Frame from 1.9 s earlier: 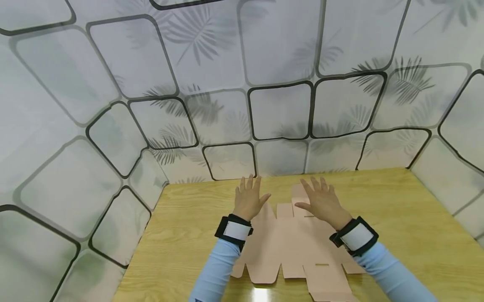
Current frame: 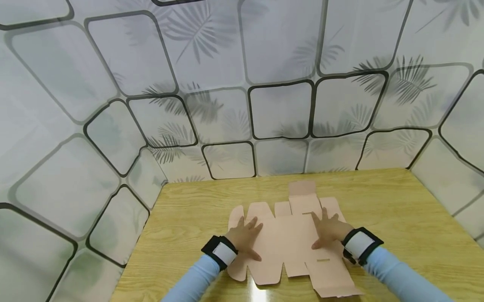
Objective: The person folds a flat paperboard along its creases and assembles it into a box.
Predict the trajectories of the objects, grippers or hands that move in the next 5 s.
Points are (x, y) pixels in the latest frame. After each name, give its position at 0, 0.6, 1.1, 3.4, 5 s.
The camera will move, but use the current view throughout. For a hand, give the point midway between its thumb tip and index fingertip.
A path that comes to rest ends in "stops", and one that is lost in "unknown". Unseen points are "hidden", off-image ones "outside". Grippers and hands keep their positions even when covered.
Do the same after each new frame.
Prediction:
pink paperboard box blank: (291, 239) (290, 239) (289, 233) (284, 230) (284, 227)
left hand: (261, 241) (269, 259) (287, 268) (309, 273) (304, 252)
right hand: (312, 230) (306, 222) (292, 207) (258, 198) (290, 180)

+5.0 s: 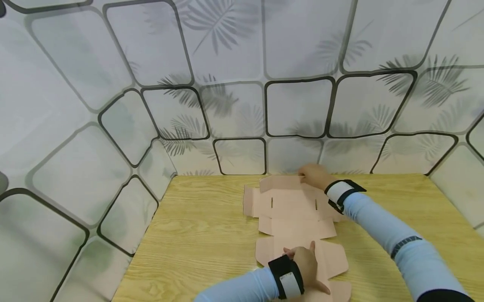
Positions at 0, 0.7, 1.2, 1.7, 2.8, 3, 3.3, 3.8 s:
pink paperboard box blank: (295, 228) (301, 227) (303, 233) stops
left hand: (314, 254) (324, 256) (266, 173) (272, 181) (280, 182) (280, 183) (272, 181) (263, 230)

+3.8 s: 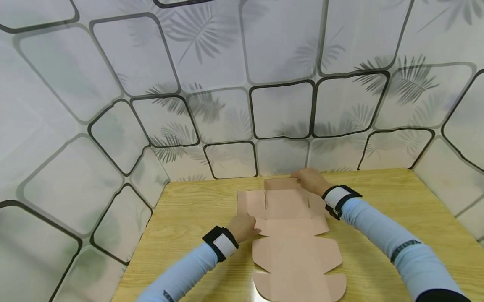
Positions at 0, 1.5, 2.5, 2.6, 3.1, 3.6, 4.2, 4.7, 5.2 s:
left hand: (254, 230) (279, 234) (279, 225) (279, 224) (279, 219) (280, 216) (279, 215) (273, 218) (237, 182)
right hand: (294, 180) (295, 179) (298, 179) (299, 181) (300, 181) (300, 178) (302, 190) (298, 184) (300, 183)

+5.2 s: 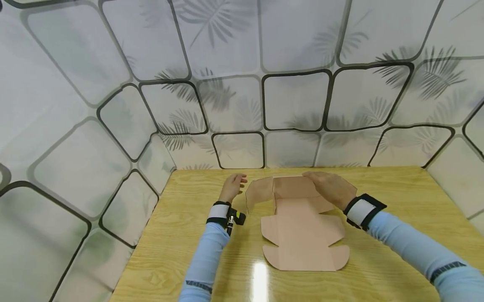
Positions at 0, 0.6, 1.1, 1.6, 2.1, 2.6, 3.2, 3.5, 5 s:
left hand: (245, 174) (258, 186) (272, 186) (275, 187) (270, 186) (272, 190) (274, 198) (274, 200) (270, 182)
right hand: (310, 178) (310, 178) (307, 180) (304, 187) (302, 188) (301, 189) (303, 198) (302, 193) (307, 176)

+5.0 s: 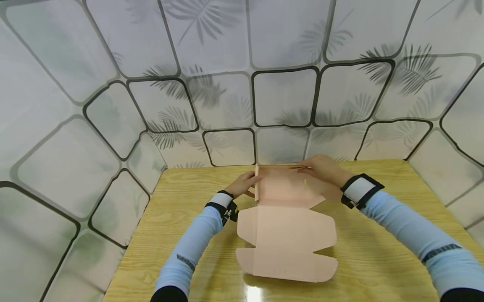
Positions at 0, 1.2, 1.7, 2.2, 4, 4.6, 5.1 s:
left hand: (261, 178) (257, 169) (254, 168) (255, 170) (258, 171) (260, 171) (264, 167)
right hand: (297, 171) (315, 165) (316, 189) (303, 196) unknown

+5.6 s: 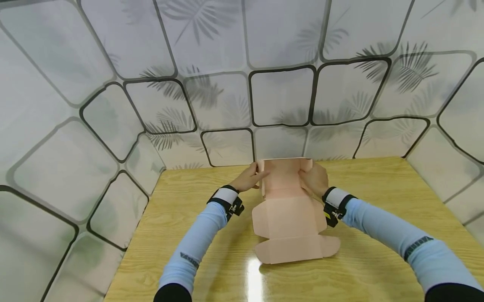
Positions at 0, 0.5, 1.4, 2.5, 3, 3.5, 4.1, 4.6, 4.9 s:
pink paperboard box blank: (289, 208) (288, 205) (285, 205) (279, 221) (279, 222) (278, 219) (276, 218) (271, 202) (271, 194)
left hand: (266, 170) (265, 167) (259, 171) (258, 196) (258, 195) (251, 188) (260, 252) (241, 214) (236, 179)
right hand: (303, 172) (304, 168) (296, 169) (296, 197) (293, 193) (286, 188) (292, 177) (304, 194) (304, 212)

